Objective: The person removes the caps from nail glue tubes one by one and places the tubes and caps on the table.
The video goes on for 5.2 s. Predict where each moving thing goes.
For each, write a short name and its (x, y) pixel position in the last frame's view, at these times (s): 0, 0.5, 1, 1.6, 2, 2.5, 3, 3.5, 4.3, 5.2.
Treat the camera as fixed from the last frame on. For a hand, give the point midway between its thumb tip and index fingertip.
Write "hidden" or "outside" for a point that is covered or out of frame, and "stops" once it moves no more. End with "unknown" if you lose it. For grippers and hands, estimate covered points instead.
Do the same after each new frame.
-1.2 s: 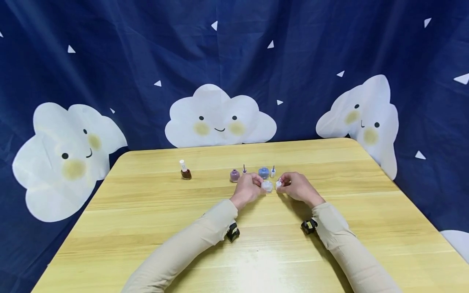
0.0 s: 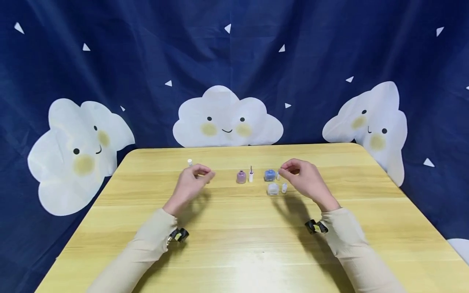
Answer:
dark red nail polish bottle: (193, 174) (193, 174) (193, 174) (192, 175) (193, 176) (200, 165) (219, 167) (236, 176) stops
white cap with dark red brush: (190, 162) (190, 162) (190, 162) (190, 163) (191, 166) (201, 155) (223, 157) (244, 165) (245, 166) (246, 171)
left hand: (212, 174) (177, 168) (171, 165) (171, 166) (172, 164) (176, 163) (200, 163) (232, 175) stops
right hand: (279, 171) (220, 164) (187, 154) (184, 162) (186, 164) (196, 151) (218, 152) (241, 161) (244, 161) (247, 169)

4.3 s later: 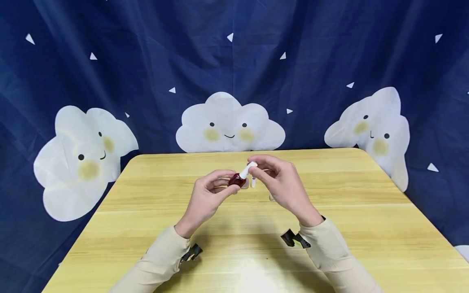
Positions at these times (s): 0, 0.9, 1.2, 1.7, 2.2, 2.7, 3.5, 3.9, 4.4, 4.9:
right hand: (247, 166) (249, 173) (250, 172) (248, 173) (249, 170) (252, 170) (252, 173) (253, 175) stops

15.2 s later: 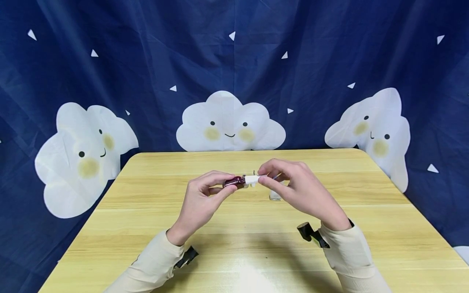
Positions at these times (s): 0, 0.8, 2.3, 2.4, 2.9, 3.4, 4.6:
dark red nail polish bottle: (234, 182) (234, 182) (218, 167) (217, 166) (227, 174) (233, 188) (240, 193)
white cap with dark red brush: (253, 179) (259, 178) (259, 169) (258, 167) (247, 174) (248, 185) (252, 194)
left hand: (236, 184) (235, 184) (217, 165) (216, 165) (225, 175) (231, 190) (238, 195)
right hand: (258, 181) (258, 180) (257, 173) (256, 172) (246, 177) (247, 188) (251, 198)

